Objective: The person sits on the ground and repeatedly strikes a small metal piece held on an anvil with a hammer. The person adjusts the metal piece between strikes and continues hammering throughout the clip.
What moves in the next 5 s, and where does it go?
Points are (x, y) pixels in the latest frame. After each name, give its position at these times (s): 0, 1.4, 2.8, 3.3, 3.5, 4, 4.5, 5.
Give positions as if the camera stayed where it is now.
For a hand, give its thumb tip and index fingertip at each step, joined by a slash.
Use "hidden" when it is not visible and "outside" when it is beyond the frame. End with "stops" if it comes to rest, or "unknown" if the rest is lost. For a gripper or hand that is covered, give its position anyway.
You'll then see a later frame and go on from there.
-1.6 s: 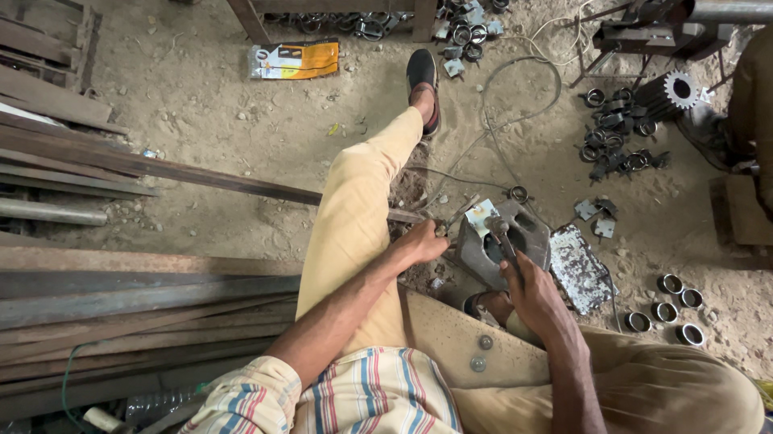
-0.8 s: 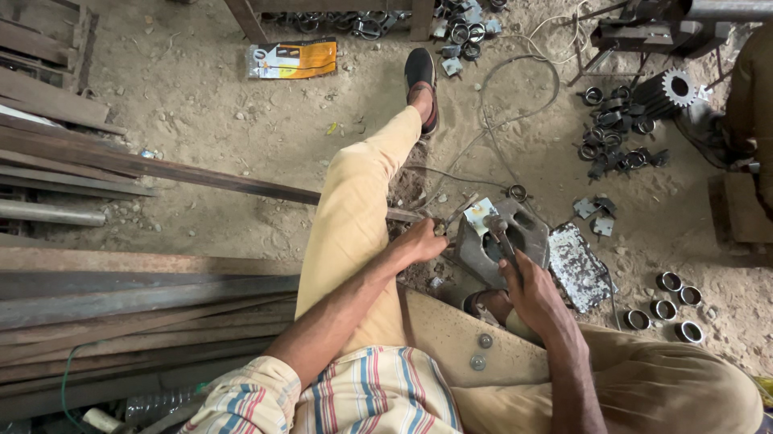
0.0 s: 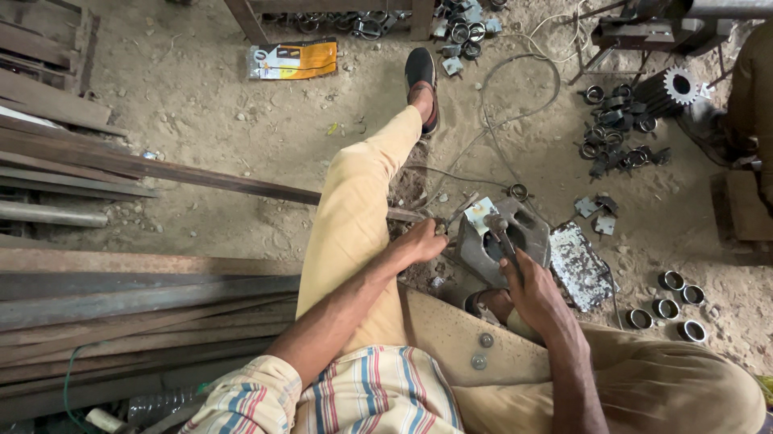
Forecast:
ball-peen hammer: (502, 239) (502, 238) (503, 235) (531, 221) (528, 220) (516, 219) (506, 229) (520, 224)
right hand: (506, 264)/(514, 253) (503, 263)/(515, 249) (507, 259)/(514, 265) (530, 241)/(537, 235) (528, 245)/(540, 222) (515, 251)/(515, 227) (509, 252)/(515, 229) (519, 249)/(523, 226)

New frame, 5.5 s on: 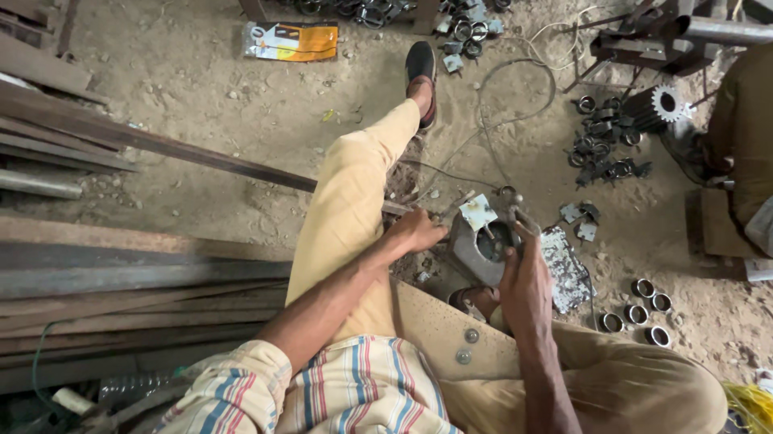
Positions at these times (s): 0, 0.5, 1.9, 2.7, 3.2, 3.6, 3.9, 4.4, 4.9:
ball-peen hammer: (513, 222) (529, 218) (504, 223) (507, 221) (498, 226) (500, 211) (505, 212) (489, 201) (473, 225)
left hand: (444, 228)/(426, 225) (440, 227)/(425, 218) (430, 229)/(431, 210) (438, 231)/(419, 231) (438, 232)/(422, 225) stops
right hand: (513, 249)/(519, 226) (527, 245)/(534, 225) (503, 253)/(504, 221) (505, 247)/(507, 218) (497, 253)/(499, 222) (502, 247)/(507, 218) (508, 250)/(511, 218) (494, 242)/(496, 206) (491, 264)/(480, 229)

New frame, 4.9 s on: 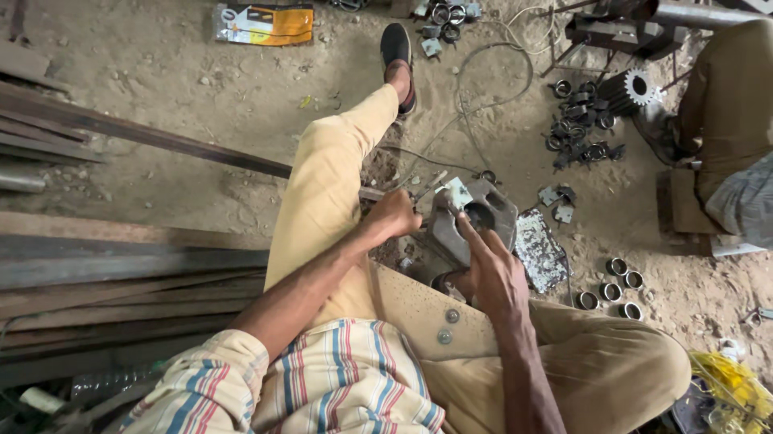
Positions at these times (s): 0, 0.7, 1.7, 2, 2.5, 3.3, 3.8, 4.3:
ball-peen hammer: (455, 212) (478, 216) (480, 220) (493, 220) (487, 219) (474, 225) stops
right hand: (473, 250)/(462, 215) (486, 247)/(490, 214) (485, 247)/(492, 250) (492, 249)/(494, 247) (484, 250)/(485, 251) (475, 250)/(484, 241) stops

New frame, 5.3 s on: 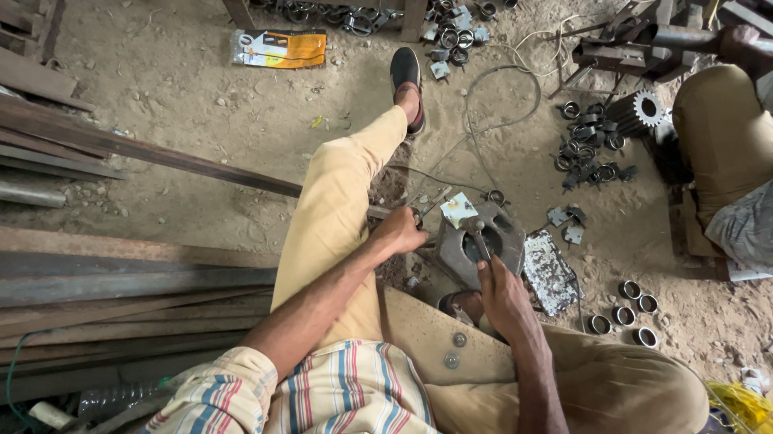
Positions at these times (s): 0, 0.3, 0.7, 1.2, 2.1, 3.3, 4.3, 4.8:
ball-peen hammer: (479, 241) (480, 241) (479, 241) (479, 244) (519, 236) (500, 228) (490, 229) (496, 224)
small metal plate piece with rod: (458, 210) (458, 210) (457, 209) (457, 211) (460, 207) (462, 214) (462, 216) (478, 213)
left hand: (419, 237)/(408, 235) (420, 237)/(408, 235) (418, 237)/(409, 237) (420, 237)/(409, 235) (427, 225)/(415, 222) (423, 233)/(413, 229) (422, 238)/(415, 234) (446, 233)/(430, 229)
right hand: (482, 266)/(491, 259) (484, 266)/(490, 261) (483, 267)/(490, 258) (481, 267)/(487, 264) (509, 261)/(526, 248) (495, 251)/(497, 259) (489, 251)/(494, 248) (500, 246)/(501, 257)

